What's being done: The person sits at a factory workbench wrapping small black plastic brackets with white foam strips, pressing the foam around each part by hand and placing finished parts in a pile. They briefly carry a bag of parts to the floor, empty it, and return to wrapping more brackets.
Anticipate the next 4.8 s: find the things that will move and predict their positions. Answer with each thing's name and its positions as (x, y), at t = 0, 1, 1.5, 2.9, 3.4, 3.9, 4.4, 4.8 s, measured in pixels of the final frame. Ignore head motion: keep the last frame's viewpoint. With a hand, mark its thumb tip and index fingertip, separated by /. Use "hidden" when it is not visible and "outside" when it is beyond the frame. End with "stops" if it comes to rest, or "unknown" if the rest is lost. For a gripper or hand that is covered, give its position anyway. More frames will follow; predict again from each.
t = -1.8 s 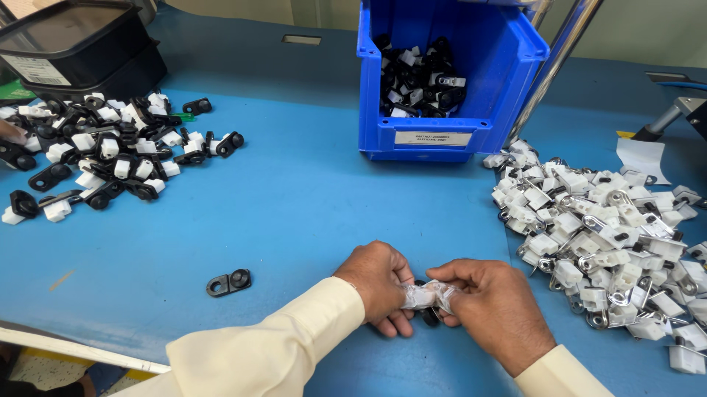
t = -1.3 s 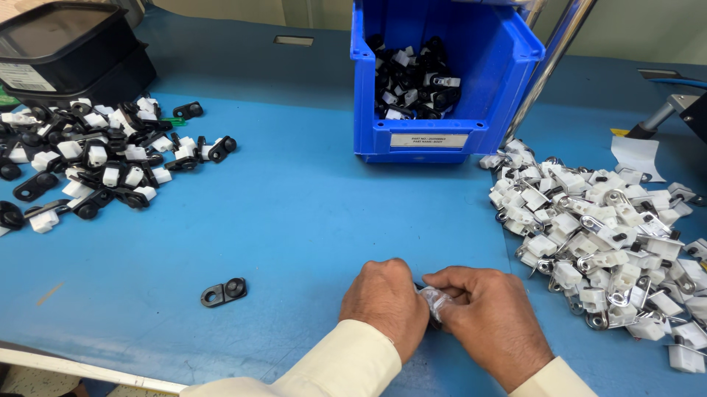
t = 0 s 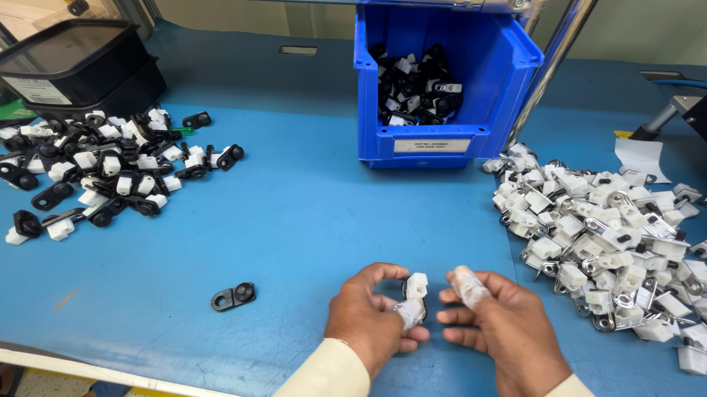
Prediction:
black plastic bracket: (405, 291) (426, 290) (420, 288) (416, 263) (427, 281) (432, 278) (450, 278) (428, 277)
white block with metal tab: (416, 287) (416, 287) (431, 290) (428, 266) (439, 277) (445, 280) (438, 279) (433, 283)
left hand: (402, 307)/(406, 274) (405, 304)/(402, 267) (419, 314)/(437, 273) (432, 285)/(421, 258) (444, 295)/(450, 274) (465, 287)/(457, 270) (440, 273)/(442, 267) (427, 289)/(438, 269)
right hand: (460, 275)/(448, 284) (445, 327)/(432, 294) (439, 308)/(432, 315) (460, 278)/(444, 280) (467, 275)/(453, 289) (475, 289)/(460, 294) (481, 286)/(460, 294) (464, 299)/(453, 288)

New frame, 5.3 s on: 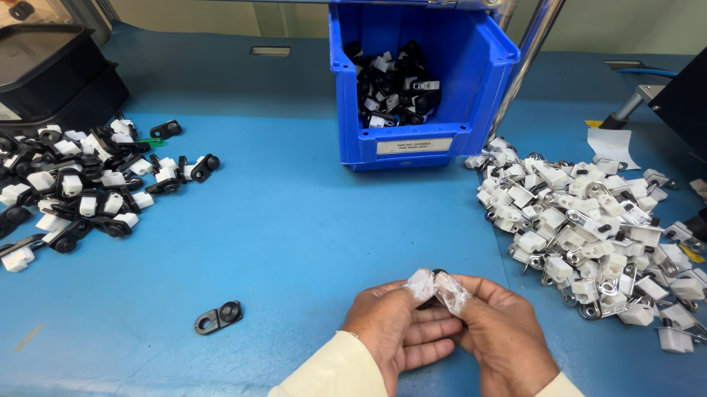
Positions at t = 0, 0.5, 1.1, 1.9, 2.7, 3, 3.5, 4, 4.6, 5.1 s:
white block with metal tab: (425, 284) (426, 285) (428, 285) (440, 282) hidden hidden hidden hidden hidden hidden
black plastic bracket: (219, 318) (219, 318) (219, 318) (219, 318) (219, 318) (219, 318) (278, 271) (414, 314) (400, 318) (407, 316)
white block with metal tab: hidden hidden hidden hidden hidden hidden (559, 271) (539, 283) (488, 299) (487, 294)
left hand: (422, 276)/(434, 292) (414, 283)/(422, 288) (414, 288)/(424, 290) (428, 283)/(433, 289) (301, 273)/(300, 253) (200, 303)/(195, 281) (279, 284)/(285, 264) (399, 305)/(417, 289) (379, 314)/(395, 288) (391, 304)/(395, 294)
right hand: (449, 282)/(441, 285) (444, 297)/(440, 285) (445, 303)/(448, 282) (465, 275)/(453, 278) (475, 138)/(475, 117) (507, 330)/(489, 297) (568, 297)/(584, 267) (551, 299)/(545, 277) (494, 312)/(493, 274) (494, 313)/(495, 281)

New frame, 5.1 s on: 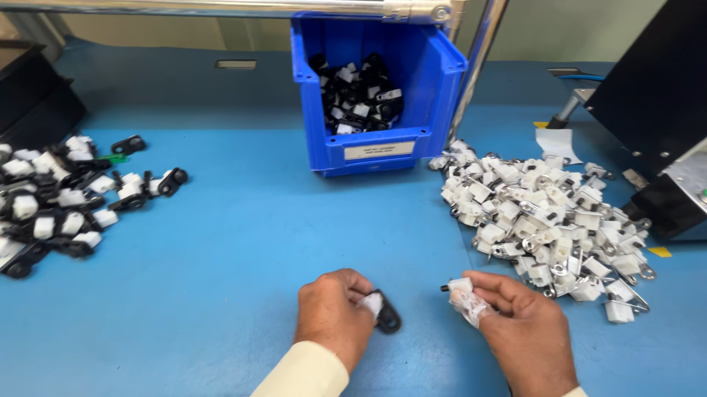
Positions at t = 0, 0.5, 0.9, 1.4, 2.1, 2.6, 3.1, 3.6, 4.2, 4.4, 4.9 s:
black plastic bracket: (384, 313) (407, 310) (406, 307) (400, 290) (404, 296) (401, 291) (399, 286) (399, 288) (391, 292) (391, 293) (378, 290)
white block with metal tab: (460, 288) (419, 293) (418, 291) (411, 296) (415, 289) (413, 285) (407, 291) (411, 287) (405, 291) (403, 290) (386, 280)
left hand: (370, 305)/(373, 295) (395, 297)/(388, 293) (394, 298)/(389, 298) (396, 305)/(389, 299) (408, 308)/(400, 287) (399, 310)/(393, 306) (396, 302)/(383, 302) (403, 309)/(395, 306) (388, 312)/(388, 312) (394, 317)/(385, 313) (376, 312)/(373, 274)
right hand: (467, 305)/(466, 274) (421, 300)/(426, 279) (420, 301)/(425, 274) (423, 312)/(413, 280) (433, 297)/(418, 275) (411, 292)/(413, 270) (408, 294)/(409, 272) (420, 283)/(413, 288) (414, 283)/(408, 288) (411, 282)/(407, 287) (419, 276)/(413, 283)

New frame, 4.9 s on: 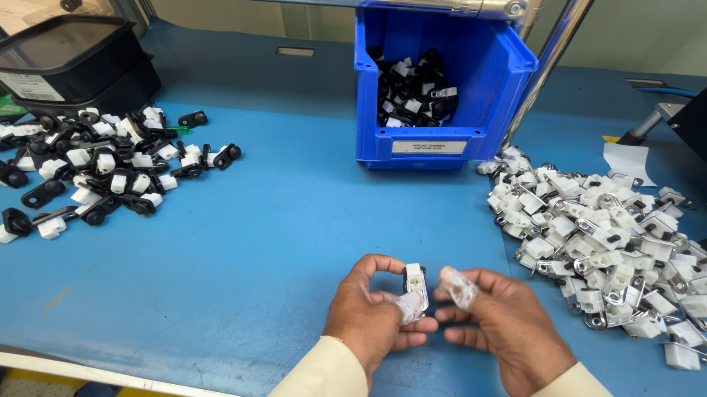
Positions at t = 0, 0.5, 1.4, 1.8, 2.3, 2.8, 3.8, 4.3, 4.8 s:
black plastic bracket: (407, 285) (415, 301) (408, 297) (420, 291) (414, 285) (421, 286) (422, 283) (419, 281) (412, 290)
white block with metal tab: (414, 278) (422, 296) (418, 297) (413, 284) (421, 283) (410, 280) (415, 280) (412, 279) (418, 290)
left hand: (400, 307)/(402, 270) (417, 326)/(420, 285) (407, 321)/(411, 282) (407, 303)/(408, 273) (419, 303)/(417, 273) (418, 299)/(411, 272) (416, 303)/(408, 270) (417, 297)/(405, 268) (419, 305)/(406, 284)
right hand: (449, 279)/(442, 286) (437, 300)/(432, 312) (445, 311)/(425, 304) (448, 316)/(434, 286) (441, 297)/(428, 301) (444, 293)/(426, 299) (443, 297)/(430, 300) (440, 294)/(428, 299) (449, 301)/(435, 303)

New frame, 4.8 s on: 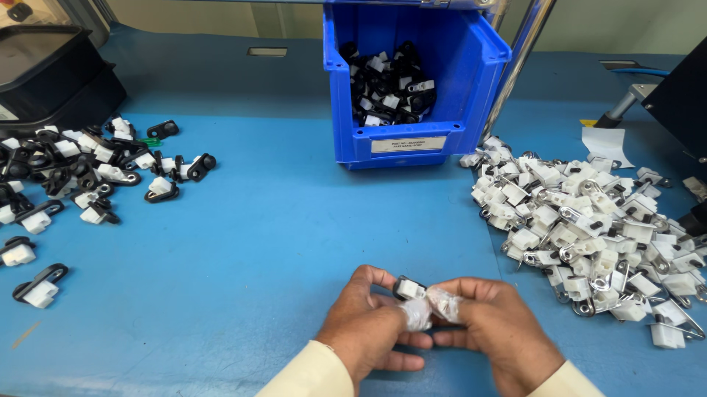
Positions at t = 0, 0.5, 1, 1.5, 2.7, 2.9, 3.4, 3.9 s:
black plastic bracket: (403, 290) (421, 300) (416, 284) (426, 280) (423, 297) (439, 300) (437, 309) (434, 303)
white block with metal tab: (410, 290) (416, 291) (425, 289) (428, 283) (434, 296) (435, 298) (436, 295) (436, 292)
left hand: (411, 306)/(398, 285) (406, 290)/(414, 292) (409, 299)/(417, 285) (413, 299)/(417, 284) (418, 315)/(420, 297) (428, 302)/(420, 300) (427, 300)/(421, 301) (430, 320)/(407, 274)
right hand: (442, 298)/(428, 301) (443, 269)/(431, 287) (443, 297)/(431, 301) (447, 291)/(430, 298) (457, 290)/(443, 297) (464, 283)/(440, 294) (451, 285)/(442, 298) (458, 278)/(448, 292)

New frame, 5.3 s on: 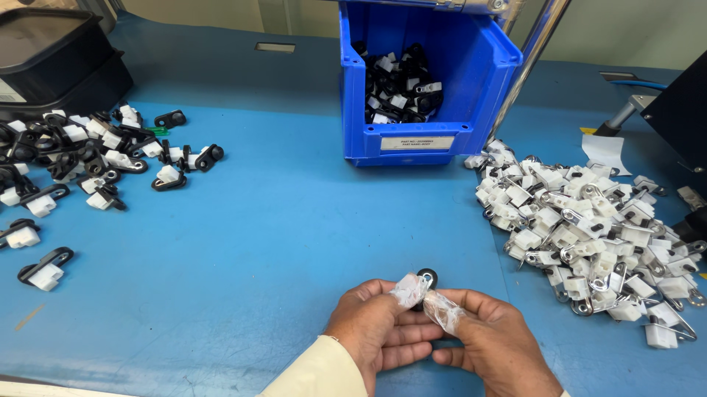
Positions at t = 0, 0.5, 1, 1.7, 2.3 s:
black plastic bracket: (425, 281) (442, 290) (419, 293) hidden hidden
white block with metal tab: (420, 282) (439, 296) (427, 289) hidden hidden
left hand: (412, 283)/(416, 296) (432, 299)/(425, 290) (411, 307)/(420, 287) (372, 319)/(374, 308) (386, 315)/(390, 321)
right hand: (440, 300)/(429, 306) (458, 292)/(445, 280) (453, 286)/(435, 290) (439, 224)/(432, 216) (436, 285)/(428, 276)

